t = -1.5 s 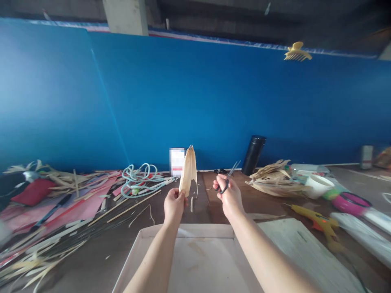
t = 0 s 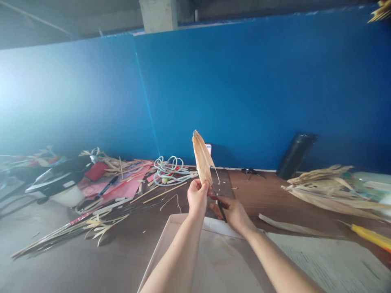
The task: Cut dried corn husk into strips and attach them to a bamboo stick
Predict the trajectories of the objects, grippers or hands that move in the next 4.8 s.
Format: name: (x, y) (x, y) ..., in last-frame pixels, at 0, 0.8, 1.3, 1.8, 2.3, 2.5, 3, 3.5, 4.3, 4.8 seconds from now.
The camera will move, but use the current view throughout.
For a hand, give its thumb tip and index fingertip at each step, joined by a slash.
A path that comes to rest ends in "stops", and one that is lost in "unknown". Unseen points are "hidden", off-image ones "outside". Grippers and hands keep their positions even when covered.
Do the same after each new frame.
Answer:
large dried corn husk: (202, 159) (202, 159) (201, 159) (207, 161) (210, 162) (209, 163) (204, 166) (204, 169) stops

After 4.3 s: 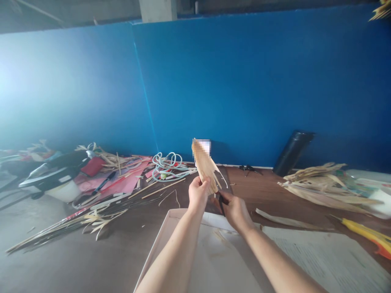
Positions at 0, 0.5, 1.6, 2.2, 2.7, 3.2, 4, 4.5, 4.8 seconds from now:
large dried corn husk: (205, 166) (204, 166) (222, 172) (222, 176) (211, 180) (199, 175) (194, 174) (196, 175) (184, 172)
black-handled scissors: (220, 197) (220, 197) (236, 187) (231, 191) (226, 191) (228, 189) (221, 202) (241, 183) (240, 183)
left hand: (209, 178)/(210, 179) (209, 178)/(210, 179) (220, 185)/(218, 188) (220, 187)/(217, 188) (218, 185)/(216, 186) (205, 178)/(204, 181) (200, 180)/(198, 179) (202, 180)/(200, 181) (188, 180)/(184, 177)
right hand: (216, 199)/(213, 193) (216, 200)/(213, 194) (226, 190)/(226, 183) (220, 196)/(222, 187) (218, 199)/(218, 189) (219, 197)/(220, 189) (223, 217)/(215, 206) (234, 185)/(229, 183) (232, 186)/(231, 185)

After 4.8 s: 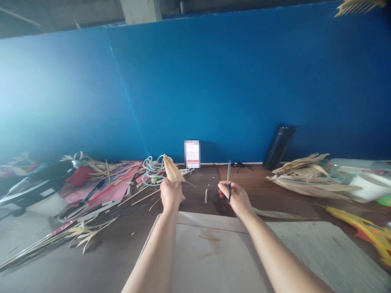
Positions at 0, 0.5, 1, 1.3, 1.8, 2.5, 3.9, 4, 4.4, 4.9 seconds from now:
large dried corn husk: (173, 174) (179, 189) stops
black-handled scissors: (228, 181) (227, 182) (225, 184) (224, 184) (225, 183) (224, 183) (224, 185) (222, 186) (221, 186) (224, 185)
small corn husk strip: (206, 195) (207, 192) (208, 195) (209, 192) (211, 189) (213, 194) stops
left hand: (178, 183)/(174, 180) (207, 196)/(205, 197) (204, 200)/(204, 201) (205, 197)/(206, 198) (207, 194)/(208, 192) (208, 197)/(212, 195) (210, 199)/(214, 200) (211, 197)/(213, 200) (209, 195)/(209, 201) (210, 196)/(211, 198)
right hand: (220, 184)/(220, 184) (219, 185)/(220, 184) (217, 188)/(218, 185) (217, 192)/(218, 186) (216, 189)/(218, 183) (215, 189)/(216, 182) (215, 192)/(215, 185) (213, 194)/(214, 186) (212, 197)/(212, 187) (216, 192)/(215, 185)

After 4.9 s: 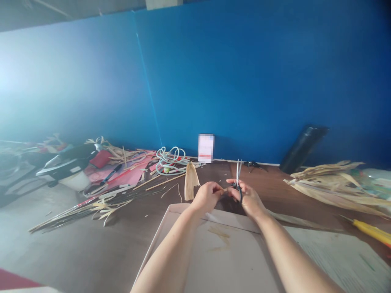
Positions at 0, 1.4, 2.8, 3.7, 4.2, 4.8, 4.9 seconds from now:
black-handled scissors: (238, 182) (240, 181) (234, 184) (237, 184) (235, 184) (227, 186) (226, 186)
small corn husk strip: (225, 190) (225, 188) (220, 184) (225, 183) (221, 182) (214, 177) (214, 176)
left hand: (222, 191)/(222, 194) (221, 189)/(220, 191) (219, 183)/(218, 186) (229, 191)/(230, 186) (223, 184)/(221, 187) (214, 177)/(211, 179) (214, 177)/(211, 179)
right hand: (228, 188)/(228, 181) (231, 185)/(230, 178) (225, 193)/(225, 182) (227, 191)/(222, 182) (226, 192)/(223, 182) (220, 194)/(218, 187) (220, 195)/(218, 187)

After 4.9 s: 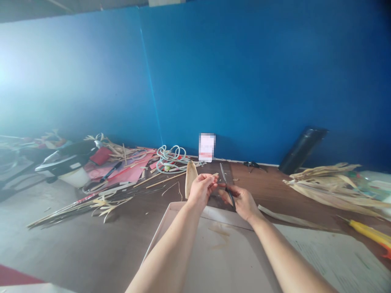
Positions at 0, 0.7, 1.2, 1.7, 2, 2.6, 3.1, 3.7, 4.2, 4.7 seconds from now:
right hand: (221, 194)/(219, 186) (219, 196)/(215, 189) (220, 194)/(216, 189) (220, 196)/(216, 189) (220, 197)/(216, 190) (220, 196)/(216, 190) (220, 195)/(216, 190) (220, 195)/(217, 190) (219, 195)/(217, 191) (225, 188)/(224, 180)

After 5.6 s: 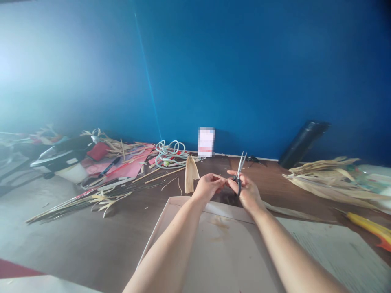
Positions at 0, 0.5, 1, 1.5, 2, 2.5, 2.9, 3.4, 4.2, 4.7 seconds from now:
black-handled scissors: (238, 176) (232, 177) (221, 185) (220, 185) (221, 185) (221, 185) (225, 181) (226, 180) (239, 176) (237, 176)
small corn husk strip: (222, 178) (216, 173) (208, 168) (208, 169) (208, 169) (208, 169) (207, 169) (211, 169) (225, 181) (223, 177)
left hand: (228, 178)/(224, 181) (220, 172)/(218, 177) (211, 169)/(211, 172) (210, 170)/(211, 172) (210, 170)/(211, 172) (212, 170)/(211, 172) (212, 169)/(210, 172) (215, 173)/(211, 171) (224, 184)/(224, 184) (224, 180)/(222, 183)
right hand: (228, 180)/(228, 172) (225, 181)/(223, 175) (217, 192)/(214, 185) (217, 193)/(214, 187) (217, 193)/(214, 187) (216, 193)/(215, 187) (219, 187)/(218, 182) (220, 186)/(219, 181) (229, 179)/(228, 171) (228, 178)/(227, 171)

